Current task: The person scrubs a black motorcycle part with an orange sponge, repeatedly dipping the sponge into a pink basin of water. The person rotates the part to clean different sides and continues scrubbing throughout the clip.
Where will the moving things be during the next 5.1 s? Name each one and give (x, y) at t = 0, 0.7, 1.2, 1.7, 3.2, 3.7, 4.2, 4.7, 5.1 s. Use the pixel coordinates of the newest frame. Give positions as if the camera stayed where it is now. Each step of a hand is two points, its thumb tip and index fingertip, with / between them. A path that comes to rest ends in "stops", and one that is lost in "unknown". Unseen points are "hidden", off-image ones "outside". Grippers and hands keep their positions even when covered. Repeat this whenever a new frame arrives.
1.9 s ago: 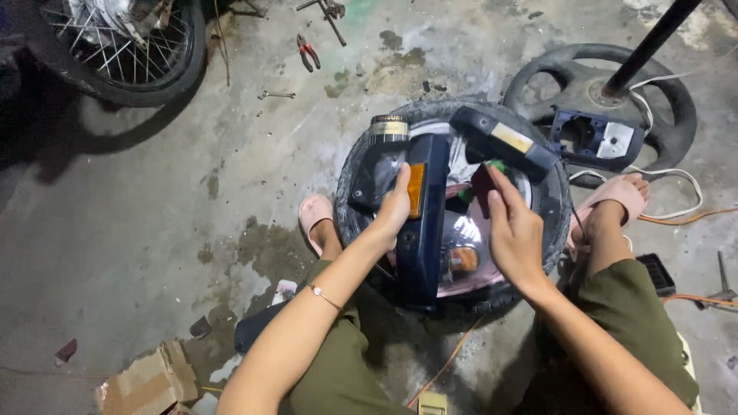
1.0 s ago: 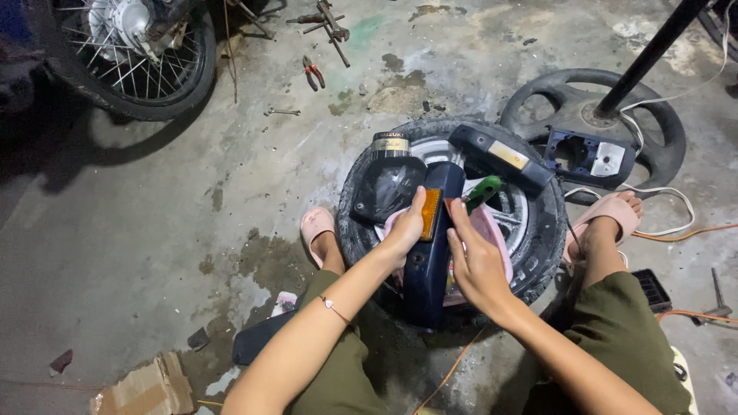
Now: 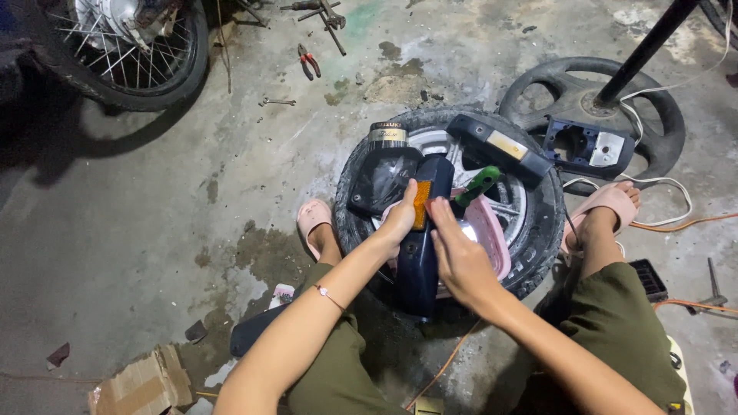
black motorcycle cover with orange reflector: (423, 235) (412, 223) (416, 229) (429, 240) (413, 235) (432, 252) (422, 245) (413, 234) (428, 244)
reddish-orange scrubbing sponge: (430, 211) (439, 230) (424, 210) (446, 194) hidden (464, 190) (445, 201) (427, 227) (461, 178)
left hand: (430, 169)/(425, 204) (403, 168)/(400, 191) (407, 171)/(406, 195) (439, 179)/(437, 208) (417, 180)/(415, 204) (437, 193)/(436, 211) (429, 182)/(426, 210) (416, 173)/(414, 202) (434, 183)/(434, 214)
right hand: (433, 234)/(429, 203) (444, 237)/(440, 230) (433, 231)/(425, 203) (447, 210)/(447, 183) (402, 255)/(426, 212) (449, 197)/(476, 168) (433, 214)/(451, 183) (410, 245)/(432, 207) (454, 186)/(471, 157)

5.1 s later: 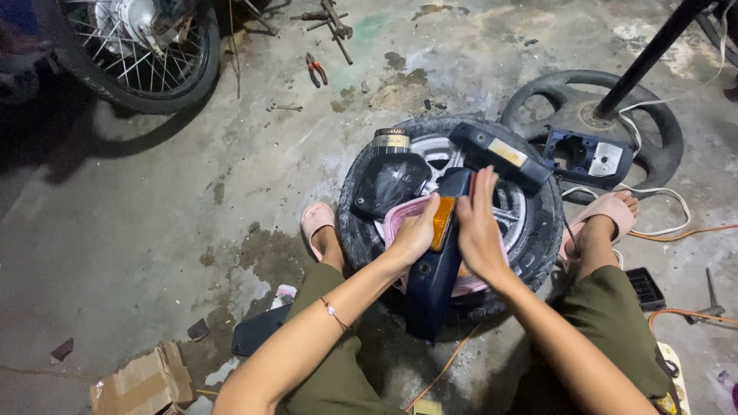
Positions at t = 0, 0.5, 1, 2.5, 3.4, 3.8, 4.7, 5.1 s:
black motorcycle cover with orange reflector: (439, 252) (431, 255) (403, 230) (392, 216) (415, 227) (435, 238) (434, 245) (419, 236)
reddish-orange scrubbing sponge: (473, 188) (455, 209) (415, 262) (450, 243) (422, 224) (463, 184) (448, 201) (432, 235)
left hand: (447, 192)/(444, 223) (438, 192)/(440, 222) (387, 177)/(389, 202) (377, 169)/(383, 197) (429, 172)/(414, 202) (464, 189)/(448, 205) (458, 181)/(443, 213) (435, 167)/(421, 200)
right hand: (466, 196)/(483, 167) (440, 222)/(462, 188) (398, 293)/(420, 239) (452, 249)/(457, 244) (436, 246)/(419, 217) (475, 210)/(460, 182) (463, 228)/(447, 201) (437, 260)/(428, 227)

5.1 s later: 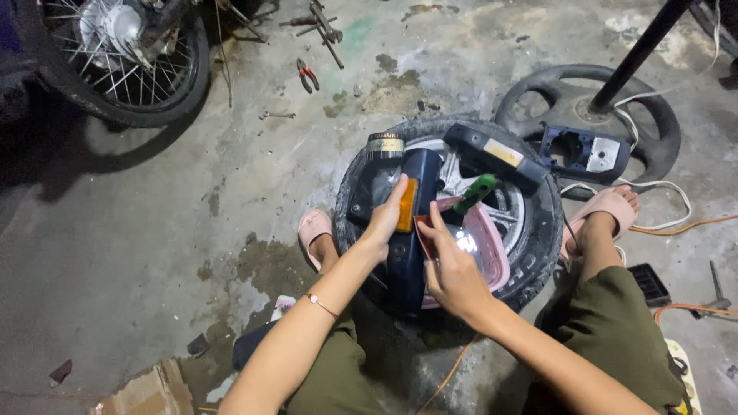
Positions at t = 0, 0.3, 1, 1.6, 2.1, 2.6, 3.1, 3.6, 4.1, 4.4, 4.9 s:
black motorcycle cover with orange reflector: (409, 233) (422, 228) (439, 236) (390, 240) (389, 236) (403, 233) (424, 257) (415, 257) (431, 262) (420, 250) (429, 249)
reddish-orange scrubbing sponge: (423, 232) (430, 239) (480, 189) (439, 227) (432, 246) (450, 212) (455, 202) (433, 221) (462, 193) (457, 199) (448, 207)
left hand: (420, 163)/(411, 197) (439, 162)/(430, 186) (465, 181)/(452, 202) (403, 186)/(397, 202) (402, 176)/(397, 194) (406, 173)/(401, 191) (439, 200)/(435, 211) (431, 201)/(430, 213) (446, 207)/(441, 217) (427, 196)/(421, 205) (439, 196)/(434, 209)
right hand: (429, 257)/(418, 223) (416, 257)/(431, 211) (462, 200)/(495, 166) (442, 223)/(444, 222) (435, 251)/(436, 245) (458, 208)/(447, 197) (457, 217)/(457, 189) (433, 241)/(433, 209) (460, 212)/(464, 181) (435, 247)/(439, 213) (445, 227)/(450, 195)

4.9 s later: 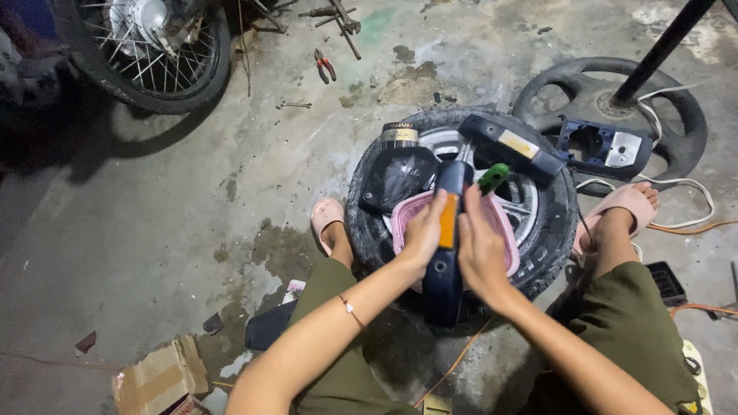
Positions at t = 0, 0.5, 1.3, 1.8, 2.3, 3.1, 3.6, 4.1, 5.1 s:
black motorcycle cover with orange reflector: (446, 243) (422, 211) (419, 226) (442, 248) (429, 245) (441, 250) (427, 242) (443, 254) (444, 250)
reddish-orange scrubbing sponge: (467, 202) (459, 210) (431, 230) (486, 179) (492, 181) (502, 183) (498, 184) (495, 185) hidden
left hand: (459, 190)/(452, 204) (404, 161)/(403, 176) (416, 170)/(415, 183) (460, 198)/(455, 210) (451, 188)/(447, 210) (471, 214)/(460, 214) (444, 187)/(440, 204) (464, 207)/(461, 214) (450, 193)/(451, 208)
right hand: (463, 223)/(469, 191) (475, 214)/(466, 191) (432, 256)/(432, 220) (487, 198)/(492, 166) (451, 235)/(452, 201) (500, 202)/(508, 171) (447, 238)/(448, 204) (492, 203)/(500, 171) (469, 210)/(473, 178)

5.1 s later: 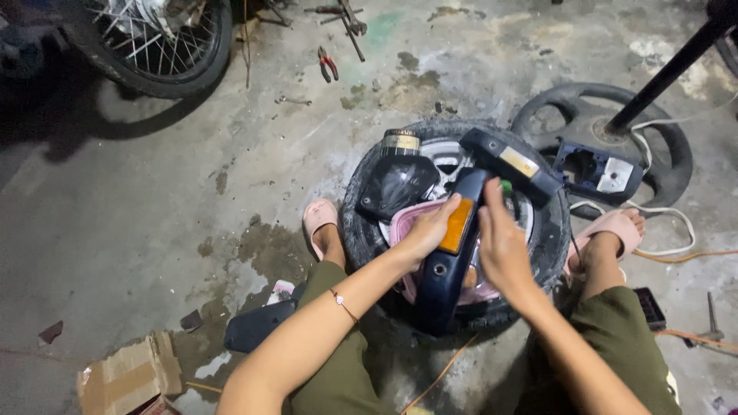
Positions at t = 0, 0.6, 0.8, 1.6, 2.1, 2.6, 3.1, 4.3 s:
black motorcycle cover with orange reflector: (452, 250) (449, 255) (439, 244) (432, 239) (445, 248) (444, 249) (436, 242) (453, 254)
left hand: (465, 192)/(460, 208) (481, 190)/(463, 218) (454, 177)/(440, 213) (428, 181)/(444, 209) (445, 190)/(456, 216) (470, 185)/(457, 215) (461, 174)/(446, 212) (478, 193)/(469, 210)
right hand: (480, 212)/(486, 180) (484, 211)/(492, 177) (452, 245)/(454, 210) (445, 259)/(447, 218) (465, 239)/(469, 201) (462, 237)/(465, 202) (445, 253)/(447, 218) (494, 201)/(499, 172)

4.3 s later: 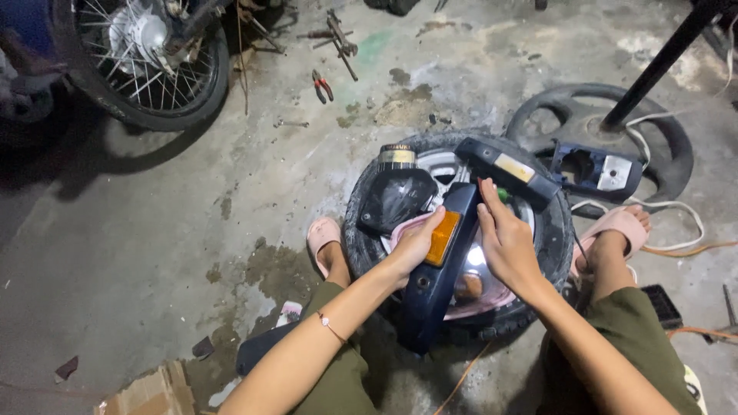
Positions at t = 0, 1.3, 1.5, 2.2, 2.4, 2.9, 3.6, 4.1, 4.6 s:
black motorcycle cover with orange reflector: (443, 265) (421, 257) (428, 256) (408, 242) (407, 238) (412, 239) (440, 263) (427, 250) (445, 269)
reddish-orange scrubbing sponge: (481, 191) (432, 242) (433, 244) (438, 252) (446, 223) (449, 229) (463, 209) (442, 255) (455, 235)
left hand: (459, 204)/(456, 220) (432, 193)/(426, 227) (445, 191)/(435, 224) (413, 183)/(410, 210) (405, 177)/(401, 200) (406, 184)/(405, 200) (442, 207)/(443, 226) (418, 197)/(428, 210) (444, 212)/(443, 218)
right hand: (481, 210)/(484, 181) (432, 270)/(428, 234) (448, 240)/(446, 208) (450, 244)/(430, 236) (450, 223)/(447, 219) (453, 236)/(445, 227) (460, 231)/(459, 204) (429, 279)/(440, 241) (443, 248)/(474, 204)

